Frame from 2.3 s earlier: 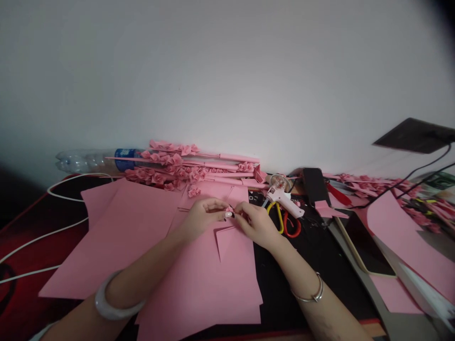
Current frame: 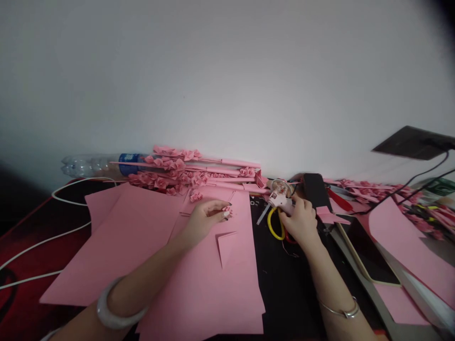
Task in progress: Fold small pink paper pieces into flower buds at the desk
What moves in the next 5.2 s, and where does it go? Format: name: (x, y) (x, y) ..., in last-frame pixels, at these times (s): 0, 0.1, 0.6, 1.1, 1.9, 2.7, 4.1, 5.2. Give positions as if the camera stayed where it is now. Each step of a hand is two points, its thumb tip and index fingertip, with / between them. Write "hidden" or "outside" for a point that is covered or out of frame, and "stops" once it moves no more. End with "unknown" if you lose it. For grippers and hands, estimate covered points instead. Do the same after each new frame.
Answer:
small pink paper flower bud: (228, 211) (228, 210) (227, 211) (228, 213) (228, 214) (226, 214) (234, 224) (228, 212)
pale pink hot glue gun: (282, 201) (281, 200) (287, 196) (267, 218) (265, 218) (261, 221) (284, 198) (284, 198)
left hand: (230, 213)/(229, 206) (230, 214)/(229, 205) (230, 213)/(229, 209) (231, 218)/(230, 211) (231, 219)/(229, 212) (229, 217)/(228, 214) (237, 230)/(235, 220) (229, 209)/(232, 208)
right hand: (284, 209)/(292, 196) (284, 210)/(291, 197) (281, 208)/(281, 197) (259, 227)/(254, 219) (259, 226)/(251, 217) (257, 228)/(261, 229) (245, 230)/(240, 224) (236, 212)/(235, 210)

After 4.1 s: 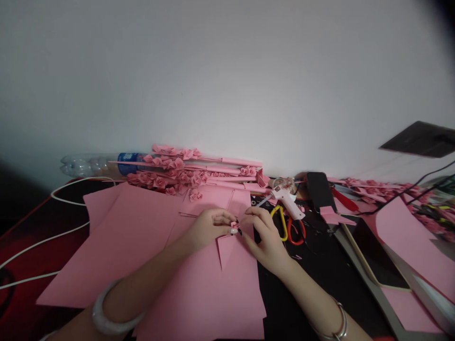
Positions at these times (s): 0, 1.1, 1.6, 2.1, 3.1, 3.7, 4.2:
small pink paper flower bud: (234, 225) (228, 212) stops
left hand: (237, 231)/(236, 221) (229, 210)/(232, 209) (229, 210)/(233, 213) (230, 212)/(234, 218) (230, 213)/(236, 207) stops
right hand: (245, 232)/(241, 226) (237, 213)/(235, 210) (236, 214)/(236, 213) (236, 217)/(235, 215) (235, 213)/(233, 211) stops

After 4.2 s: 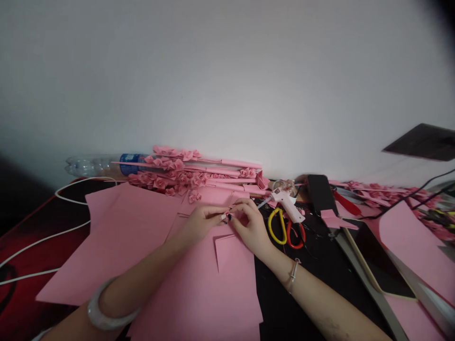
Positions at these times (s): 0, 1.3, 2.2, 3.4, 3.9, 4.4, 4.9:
left hand: (228, 217)/(233, 212) (228, 218)/(230, 214) (227, 212)/(225, 209) (227, 214)/(227, 211) (227, 215)/(228, 212) (227, 216)/(227, 212) (225, 207)/(228, 209)

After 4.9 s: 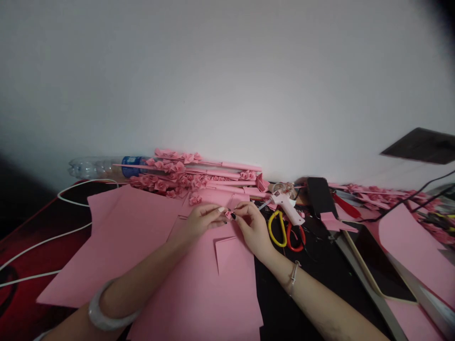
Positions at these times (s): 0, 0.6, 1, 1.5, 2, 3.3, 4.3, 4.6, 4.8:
left hand: (225, 209)/(228, 211) (231, 216)/(231, 213) (232, 219)/(231, 216) (232, 220)/(230, 216) (232, 217)/(231, 217) (231, 226)/(232, 224) stops

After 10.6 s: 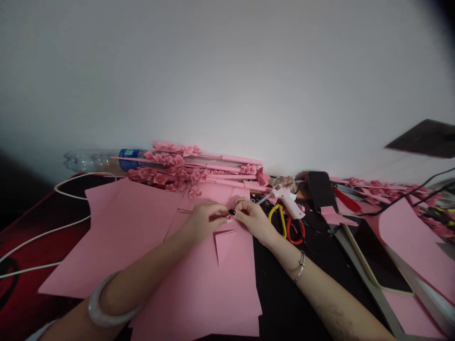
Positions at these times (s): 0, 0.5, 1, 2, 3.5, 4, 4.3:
right hand: (231, 210)/(238, 218) (232, 208)/(238, 217) (233, 209)/(235, 209) (229, 213)/(235, 216) (240, 202)/(236, 209) (232, 212)/(235, 208) (241, 203)/(234, 201)

